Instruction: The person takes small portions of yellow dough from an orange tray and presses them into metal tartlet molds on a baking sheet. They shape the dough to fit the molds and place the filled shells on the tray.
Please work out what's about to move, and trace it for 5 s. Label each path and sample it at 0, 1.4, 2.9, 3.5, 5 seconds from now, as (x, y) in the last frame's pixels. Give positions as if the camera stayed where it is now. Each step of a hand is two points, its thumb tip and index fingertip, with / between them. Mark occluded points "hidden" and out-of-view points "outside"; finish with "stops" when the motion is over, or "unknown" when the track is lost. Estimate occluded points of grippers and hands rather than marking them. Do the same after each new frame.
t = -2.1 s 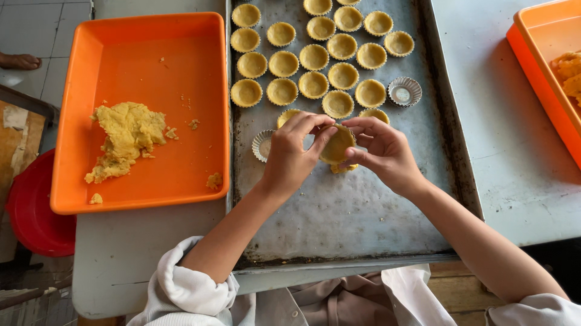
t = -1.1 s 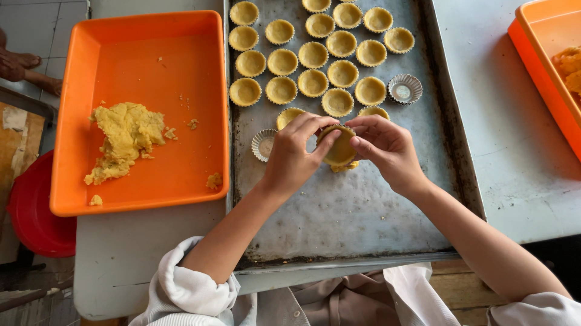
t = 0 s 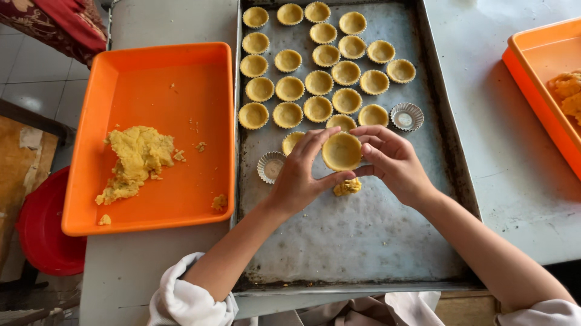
dough-lined fluted tartlet mold: (341, 151) (348, 151) (349, 152) (349, 156) (344, 173)
left hand: (354, 176)/(339, 125) (351, 172)/(341, 125) (339, 152)/(337, 134) (332, 146)/(345, 143) (344, 158)/(344, 150)
right hand: (361, 146)/(351, 133) (363, 164)/(351, 125) (362, 157)/(350, 132) (363, 154)/(352, 132) (355, 165)/(348, 154)

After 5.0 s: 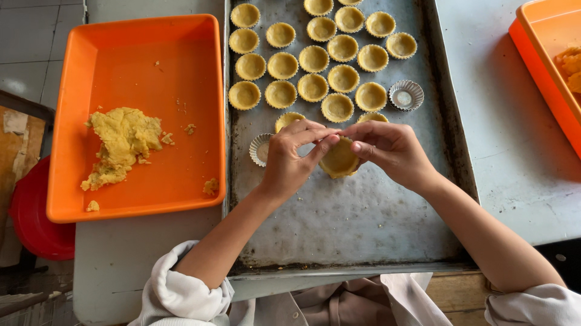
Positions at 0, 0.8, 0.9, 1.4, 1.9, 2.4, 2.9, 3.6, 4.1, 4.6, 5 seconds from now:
dough-lined fluted tartlet mold: (339, 155) (340, 151) (341, 152) (340, 143) (332, 147) (330, 144) (330, 146) (334, 147) stops
left hand: (339, 139)/(339, 131) (331, 133)/(338, 127) (331, 137)/(339, 132) (331, 131)/(337, 122) (328, 131)/(331, 125) (325, 130)/(324, 124) (334, 137)/(332, 120) (330, 134)/(329, 124) (341, 142)/(335, 122) (332, 132)/(330, 124) (330, 131)/(332, 125)
right hand: (351, 147)/(343, 135) (357, 142)/(347, 126) (358, 140)/(346, 127) (358, 137)/(348, 122) (353, 141)/(341, 126) (351, 148)/(340, 125) (351, 147)/(341, 125) (351, 149)/(341, 127) (353, 141)/(343, 125) (348, 158)/(339, 124) (349, 161)/(340, 128)

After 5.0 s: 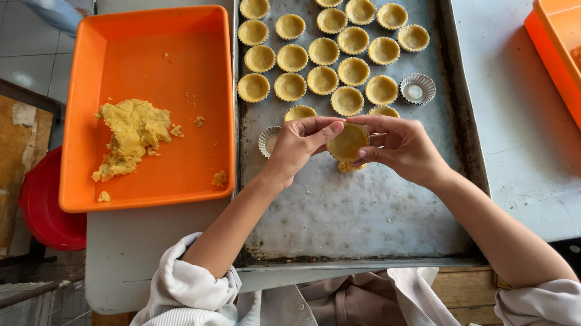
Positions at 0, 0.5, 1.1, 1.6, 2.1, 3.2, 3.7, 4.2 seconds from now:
dough-lined fluted tartlet mold: (348, 141) (349, 143) (349, 142) (363, 122) (363, 122) (360, 126) (353, 138) (347, 144)
left hand: (340, 124)/(342, 118) (341, 125)/(345, 121) (337, 124)/(340, 118) (340, 124)/(339, 116) (351, 152)/(351, 151) (346, 154)/(352, 158) (346, 127)/(341, 108) (343, 129)/(345, 123)
right hand: (359, 154)/(351, 121) (360, 156)/(352, 123) (362, 154)/(353, 121) (378, 129)/(369, 101) (379, 129)/(370, 101) (374, 133)/(366, 103) (366, 144)/(357, 115) (358, 153)/(350, 124)

